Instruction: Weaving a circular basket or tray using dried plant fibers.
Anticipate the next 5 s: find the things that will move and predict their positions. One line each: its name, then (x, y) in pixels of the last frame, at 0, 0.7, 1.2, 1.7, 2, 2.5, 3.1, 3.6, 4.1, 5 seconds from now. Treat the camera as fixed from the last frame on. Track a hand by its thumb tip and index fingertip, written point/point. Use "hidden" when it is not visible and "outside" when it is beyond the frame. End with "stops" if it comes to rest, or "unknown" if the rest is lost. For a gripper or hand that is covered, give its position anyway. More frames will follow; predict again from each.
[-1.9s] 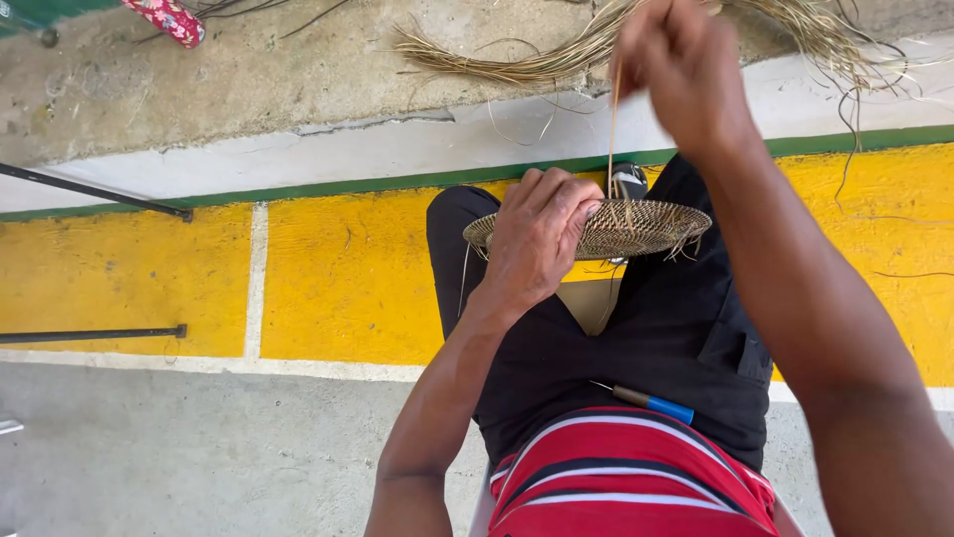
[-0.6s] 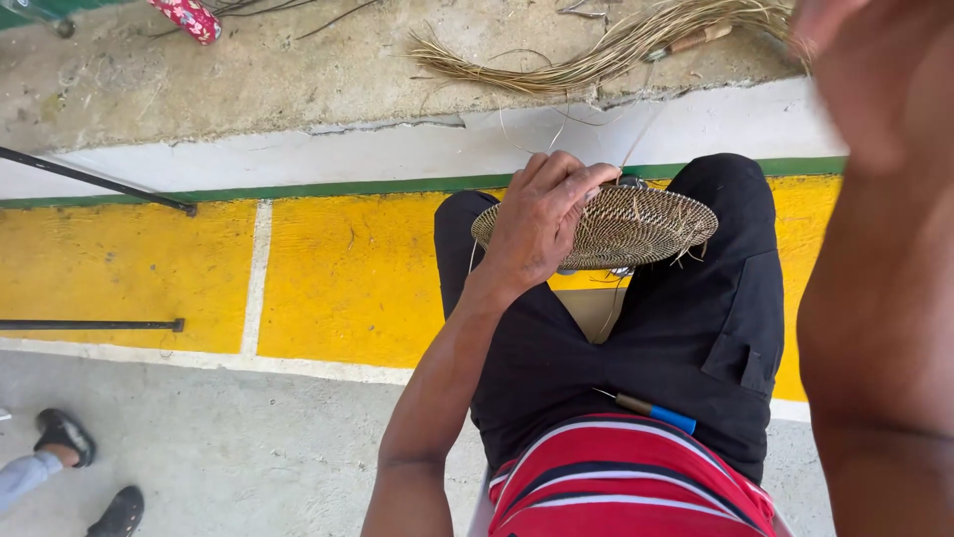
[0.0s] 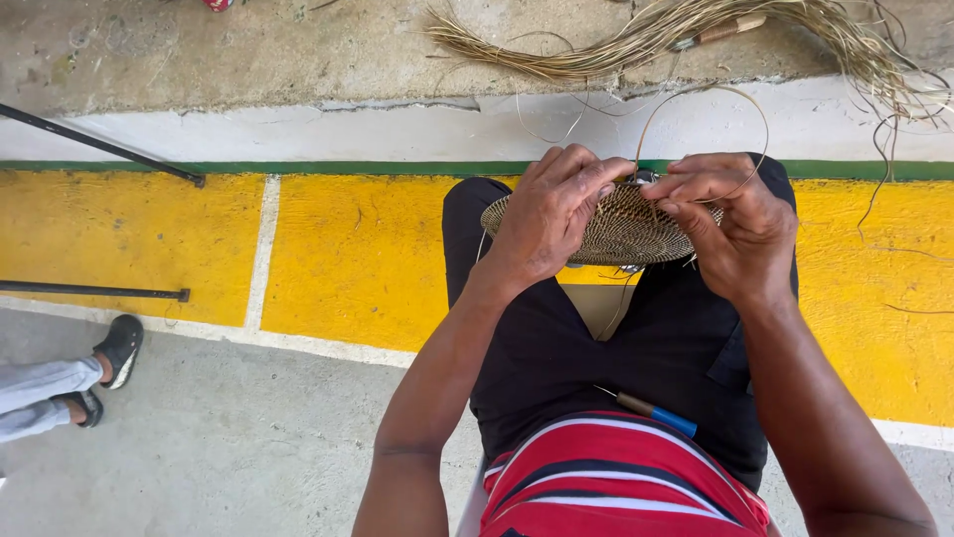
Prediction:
round woven fiber tray: (604, 222) (600, 224) (594, 236) (600, 261) (605, 257) (600, 264) (598, 266) (601, 264) (605, 242) (603, 220)
single dried fiber strand: (713, 87) (689, 104) (656, 120) (646, 360) (634, 309) (657, 318) (649, 335) (652, 337) (665, 270) (676, 243)
left hand: (601, 194)/(635, 164) (600, 197)/(630, 166) (600, 213)/(606, 180) (602, 283)/(591, 263) (601, 269)/(591, 254) (596, 267)/(582, 246) (605, 292)/(579, 287) (625, 297)/(597, 284) (601, 237)/(625, 215) (602, 195)/(655, 175)
right hand: (660, 209)/(676, 197) (636, 200)/(641, 193) (638, 218)/(638, 203) (628, 278)/(617, 258) (680, 136)/(673, 129) (658, 277)/(664, 256) (650, 302)/(662, 284) (654, 302)/(665, 285) (650, 222)/(660, 190) (677, 157)/(671, 143)

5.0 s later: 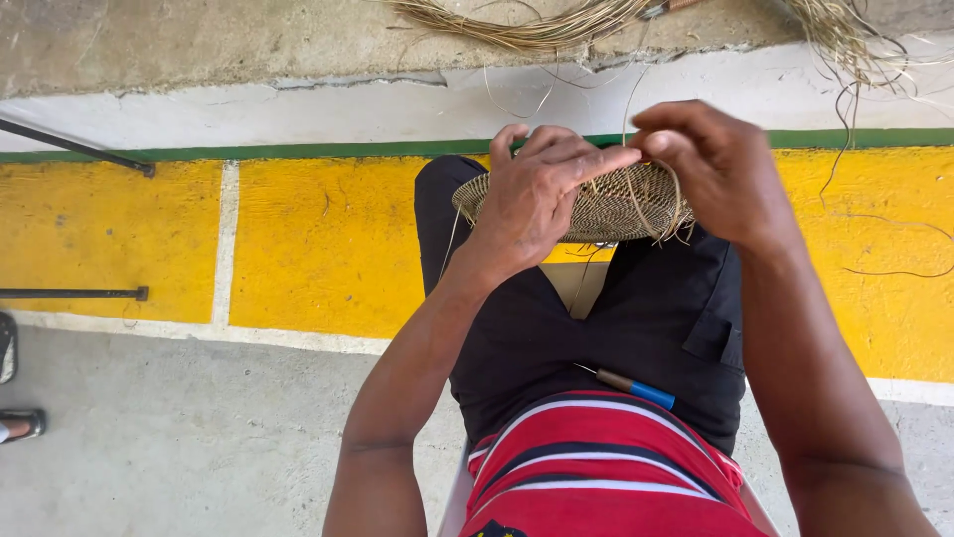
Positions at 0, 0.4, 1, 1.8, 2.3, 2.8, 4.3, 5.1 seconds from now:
blue-handled awl: (632, 386) (632, 386) (632, 386) (632, 386) (632, 386) (632, 386) (632, 386) (668, 269)
single dried fiber strand: (656, 224) (651, 184) (644, 120) (636, 90) (711, 61) (709, 77) stops
left hand: (581, 175)/(635, 153) (583, 173)/(640, 155) (580, 170)/(634, 153) (582, 170)/(621, 143) (578, 171)/(620, 144) (574, 172)/(615, 145) (593, 162)/(583, 136) (613, 193)/(605, 167)

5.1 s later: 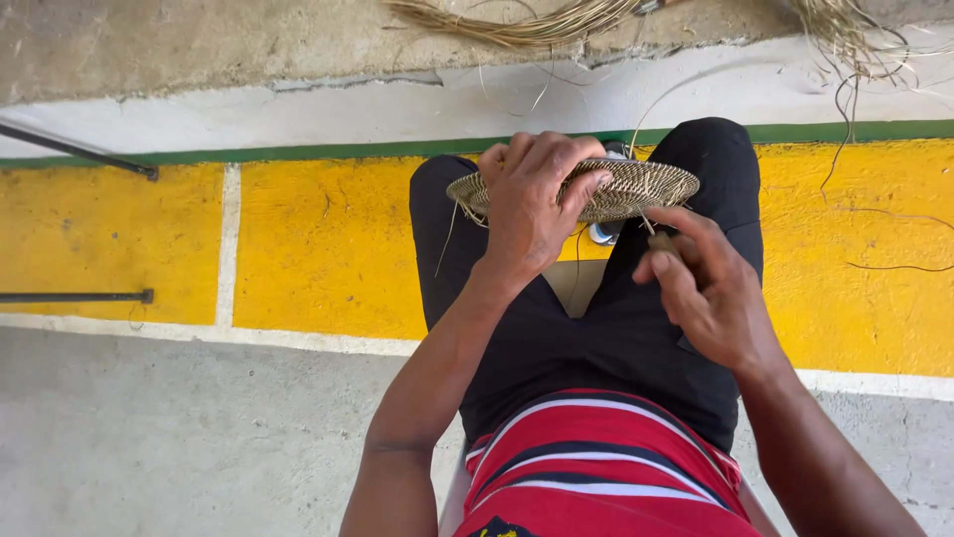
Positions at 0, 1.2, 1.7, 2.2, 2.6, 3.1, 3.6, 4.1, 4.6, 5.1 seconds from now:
round woven fiber tray: (574, 189) (582, 192) (582, 194) (578, 192) (577, 191) (574, 193) (574, 198) (574, 200) (567, 189) (583, 208)
blue-handled awl: (665, 251) (656, 226) (654, 225) (644, 222) (637, 220) (630, 218) (621, 222) (613, 225) (619, 343) (658, 398)
left hand: (609, 175)/(601, 148) (621, 180)/(602, 160) (620, 185)/(608, 161) (617, 183)/(599, 160) (611, 178)/(594, 157) (602, 177)/(588, 157) (592, 179)/(579, 158) (586, 181)/(573, 164) (590, 164)/(566, 149) (584, 180)/(559, 161)
right hand: (652, 264)/(645, 222) (635, 228)/(640, 182) (634, 227)/(640, 183) (628, 224)/(630, 177) (623, 226)/(625, 176) (618, 224)/(616, 174) (610, 226)/(607, 177) (603, 228)/(598, 180) (619, 359)/(608, 323) (684, 215)/(692, 192)

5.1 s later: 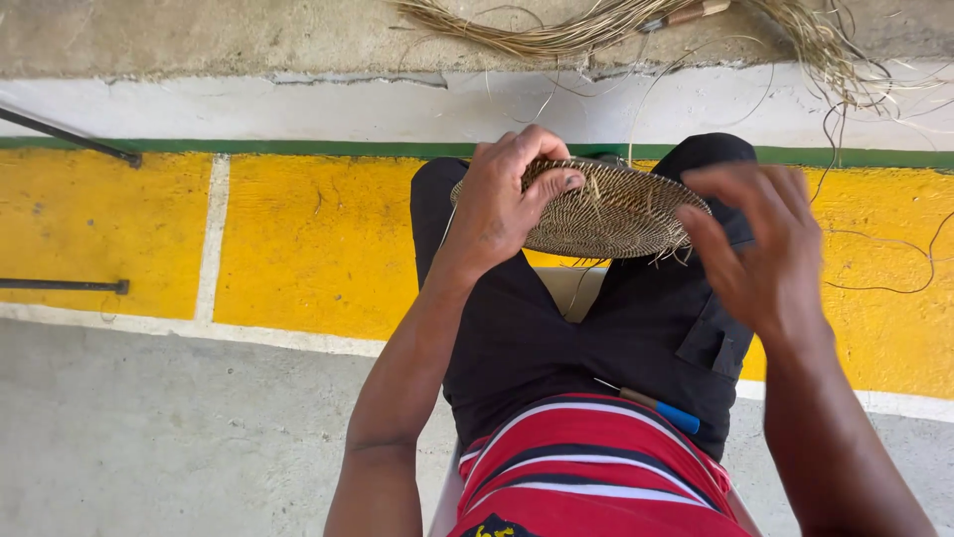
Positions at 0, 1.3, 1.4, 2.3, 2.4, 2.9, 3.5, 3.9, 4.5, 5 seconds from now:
round woven fiber tray: (584, 207) (559, 206) (557, 203) (556, 209) (555, 208) (557, 213) (556, 208) stops
single dried fiber strand: (663, 75) (698, 126) (683, 113) (694, 142) (703, 193) (657, 248) (640, 179) (622, 110) (611, 118) (684, 99)
left hand: (588, 179)/(563, 159) (576, 178)/(619, 148) (575, 174)/(617, 149) (577, 178)/(619, 152) (576, 179)/(617, 157) (570, 189)/(618, 168) (579, 171)/(623, 156) (580, 177)/(617, 159) (573, 167)/(609, 144) (576, 170)/(611, 146)
right hand: (684, 219)/(694, 196) (776, 133)/(737, 131) (791, 179)/(780, 163) (614, 188)/(618, 187) (623, 179)/(631, 174) (618, 158)/(601, 149) (615, 143)/(607, 120) outside (745, 167)/(740, 166) (612, 192)/(625, 186)

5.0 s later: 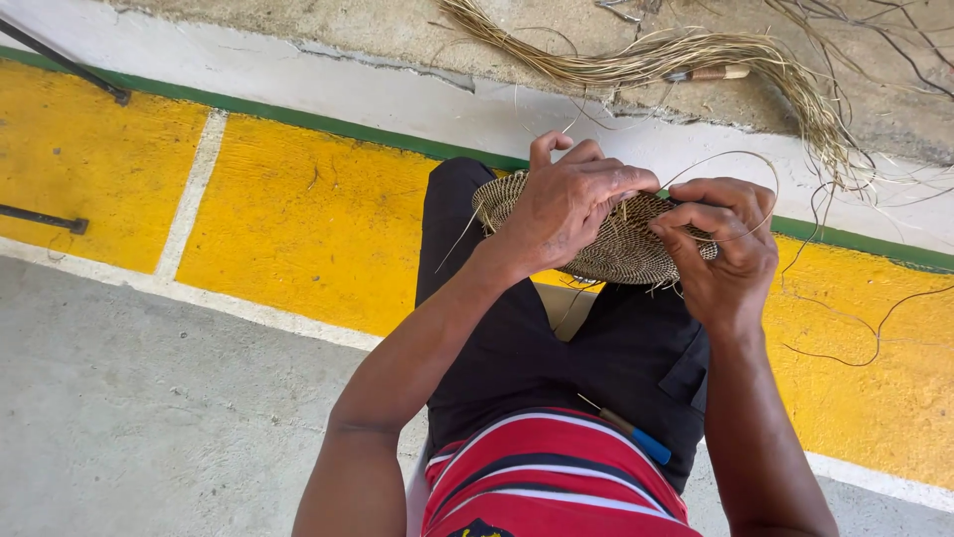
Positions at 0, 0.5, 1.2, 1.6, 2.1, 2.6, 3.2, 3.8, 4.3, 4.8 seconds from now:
single dried fiber strand: (741, 152) (696, 252) (655, 135) (668, 143) (712, 145) (691, 141) (687, 154) (727, 143) (715, 226) (652, 168)
left hand: (617, 198)/(658, 182) (619, 197)/(659, 181) (631, 200)/(668, 192) (636, 202)/(662, 192) (620, 192)/(646, 177) (614, 199)/(648, 184) (612, 197)/(650, 184) (613, 200)/(652, 185) (618, 200)/(652, 189) (615, 207)/(655, 200)
right hand: (651, 225)/(668, 220) (654, 221)/(658, 200) (818, 46)/(785, 65) (674, 97)/(678, 128) (911, 37)/(869, 45) (683, 230)/(708, 208) (701, 231)/(718, 235) (651, 215)/(665, 218) (651, 220)/(657, 203) (695, 147)/(677, 147)

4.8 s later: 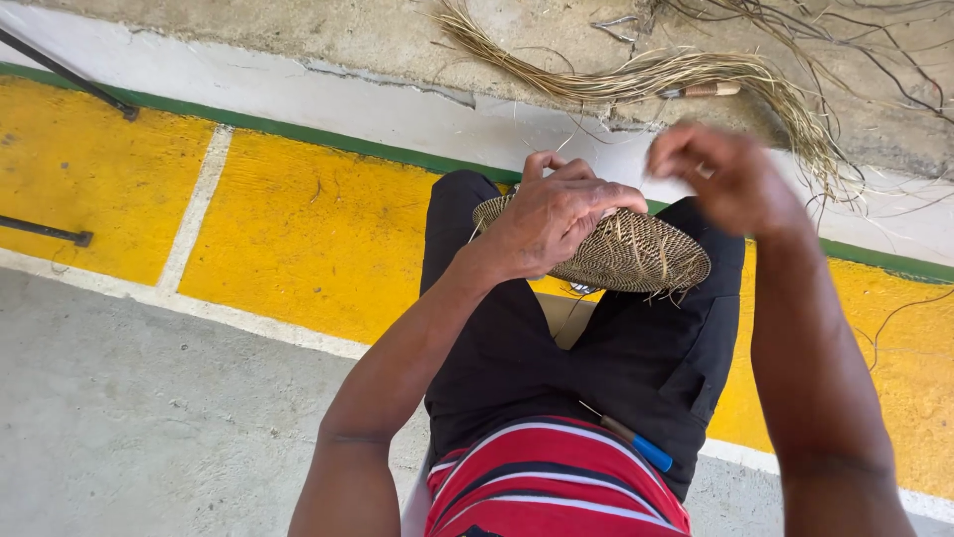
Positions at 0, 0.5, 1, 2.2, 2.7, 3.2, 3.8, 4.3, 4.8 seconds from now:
round woven fiber tray: (592, 242) (599, 240) (606, 236) (579, 215) (585, 220) (588, 222) (591, 222) (647, 232) (655, 250)
wooden-handled knife: (699, 91) (699, 91) (699, 91) (699, 91) (690, 111) (691, 131) (759, 107) (763, 258) (700, 301)
single dried fiber strand: (644, 176) (644, 173) (632, 144) (526, 307) (567, 301) (587, 311) (613, 298) (721, 327) hidden
left hand: (609, 214)/(647, 207) (617, 208)/(649, 200) (615, 198)/(640, 182) (523, 213)/(524, 199) (531, 220)/(532, 207) (538, 223)/(539, 210) (552, 223)/(551, 205) (625, 278)/(628, 243) (638, 311)/(645, 279)
right hand: (685, 156)/(668, 156) (646, 135)/(648, 157) (662, 84)/(663, 120) (632, 227)/(620, 223) (702, 134)/(690, 121) (692, 145)/(689, 132) (765, 110)/(754, 110) (755, 271)/(728, 257) (659, 322)/(710, 271)

